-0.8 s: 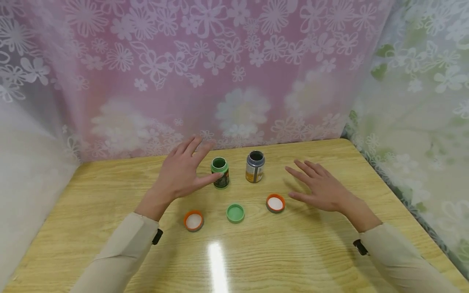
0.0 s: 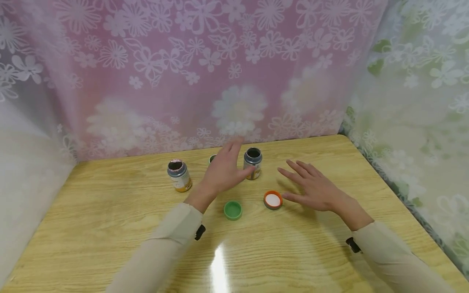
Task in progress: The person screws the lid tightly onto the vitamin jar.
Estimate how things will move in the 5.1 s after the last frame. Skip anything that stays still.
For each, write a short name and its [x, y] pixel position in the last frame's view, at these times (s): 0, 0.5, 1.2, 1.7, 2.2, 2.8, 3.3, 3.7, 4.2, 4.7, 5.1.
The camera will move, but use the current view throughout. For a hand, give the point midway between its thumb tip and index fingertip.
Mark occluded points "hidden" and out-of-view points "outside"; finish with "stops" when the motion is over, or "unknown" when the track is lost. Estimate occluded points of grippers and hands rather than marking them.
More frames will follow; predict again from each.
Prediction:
gray lid with orange and white inside: [273, 200] [273, 200] [273, 200] [273, 200] [272, 201] [273, 200] [273, 200] [271, 195] [267, 159] [260, 145] [260, 148]
left hand: [253, 152] [257, 158] [257, 161] [259, 162] stops

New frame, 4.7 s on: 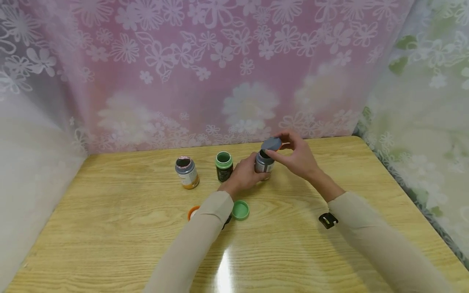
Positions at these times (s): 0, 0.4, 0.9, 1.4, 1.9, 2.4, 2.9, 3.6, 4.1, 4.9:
gray lid with orange and white inside: [271, 145] [270, 148] [266, 152] [266, 152] [265, 152] stops
right hand: [276, 145] [274, 146] [269, 152] [264, 153] [264, 156] [266, 156] [265, 158] [265, 158] [262, 152] [264, 157]

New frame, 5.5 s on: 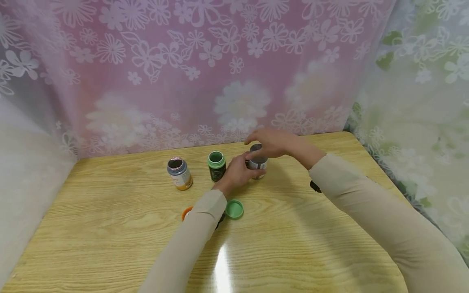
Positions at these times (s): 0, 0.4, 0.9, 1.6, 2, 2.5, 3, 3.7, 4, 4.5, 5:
left hand: [267, 163] [267, 163] [267, 162] [266, 163] [266, 163] [266, 163] [266, 164] [266, 162] [262, 156] [260, 149] [234, 155]
right hand: [253, 152] [257, 156] [256, 156] [260, 156] [259, 156] [258, 156] [257, 156] [257, 156] [258, 155] [265, 153] [261, 164]

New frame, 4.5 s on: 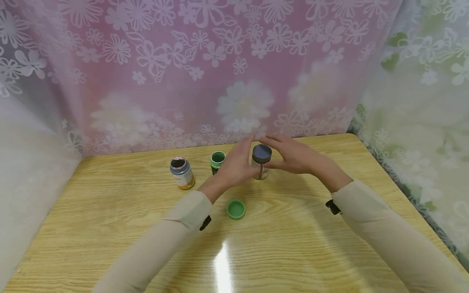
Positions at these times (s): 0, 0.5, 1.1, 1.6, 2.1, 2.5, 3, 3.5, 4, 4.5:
left hand: [263, 150] [236, 155] [225, 165] [224, 165] [225, 167] stops
right hand: [267, 154] [264, 165] [255, 192] [252, 202] [248, 206] [247, 208] [243, 210] [238, 212] [234, 215] [235, 215]

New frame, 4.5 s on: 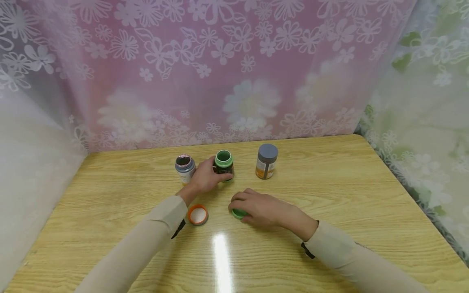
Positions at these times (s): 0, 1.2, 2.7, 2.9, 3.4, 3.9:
green lid: [239, 212] [241, 211] [234, 142] [232, 143] [224, 148] [223, 154]
right hand: [241, 215] [240, 213] [234, 144] [235, 143] [226, 148] [225, 155]

